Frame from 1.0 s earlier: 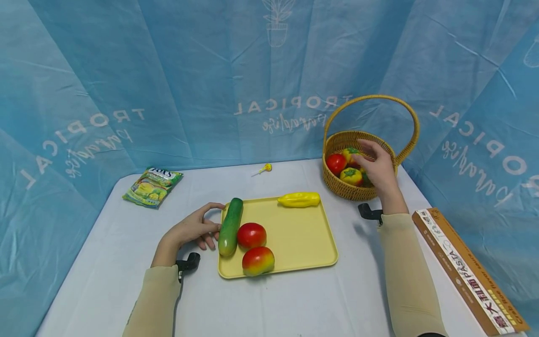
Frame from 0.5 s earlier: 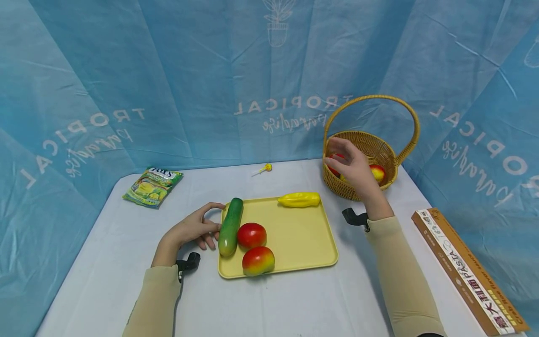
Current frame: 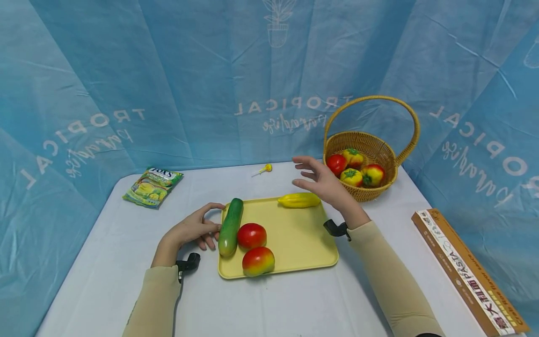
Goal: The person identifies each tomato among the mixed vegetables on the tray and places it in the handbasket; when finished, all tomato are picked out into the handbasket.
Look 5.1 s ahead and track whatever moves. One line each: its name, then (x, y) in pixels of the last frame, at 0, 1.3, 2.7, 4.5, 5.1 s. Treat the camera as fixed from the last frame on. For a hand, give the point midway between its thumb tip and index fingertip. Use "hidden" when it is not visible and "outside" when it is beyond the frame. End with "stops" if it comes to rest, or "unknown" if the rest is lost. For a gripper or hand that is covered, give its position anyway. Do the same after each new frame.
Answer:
red tomato: (252, 236) (252, 236) (251, 236) (293, 181) (323, 165)
right hand: (287, 170) (249, 223) (247, 232) (290, 177) (321, 162)

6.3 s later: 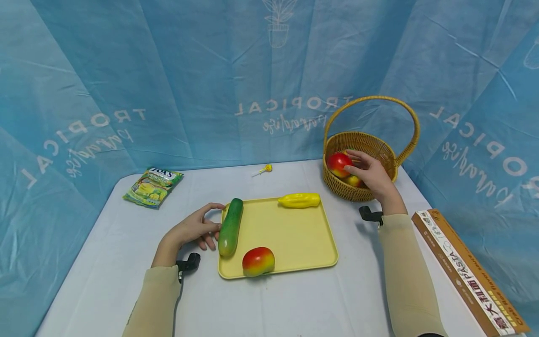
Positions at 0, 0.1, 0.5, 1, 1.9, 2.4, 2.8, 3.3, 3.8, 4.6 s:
red and yellow tomato: (259, 261) (259, 261) (259, 261) (259, 261) (259, 261) (259, 261) (258, 262) (258, 261) (258, 262) (277, 208)
right hand: (339, 159) (341, 158) (342, 155) (321, 157) (260, 222) (251, 247) (251, 254) (251, 256) (251, 255) (273, 204)

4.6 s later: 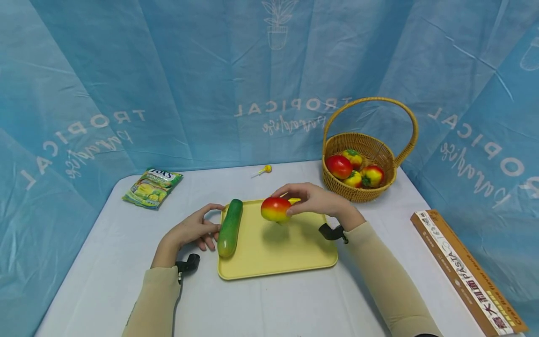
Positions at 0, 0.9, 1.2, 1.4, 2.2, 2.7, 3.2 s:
red and yellow tomato: (276, 209) (339, 150) (352, 151) (358, 152) (360, 158) stops
right hand: (273, 205) (337, 147) (350, 146) (355, 147) stops

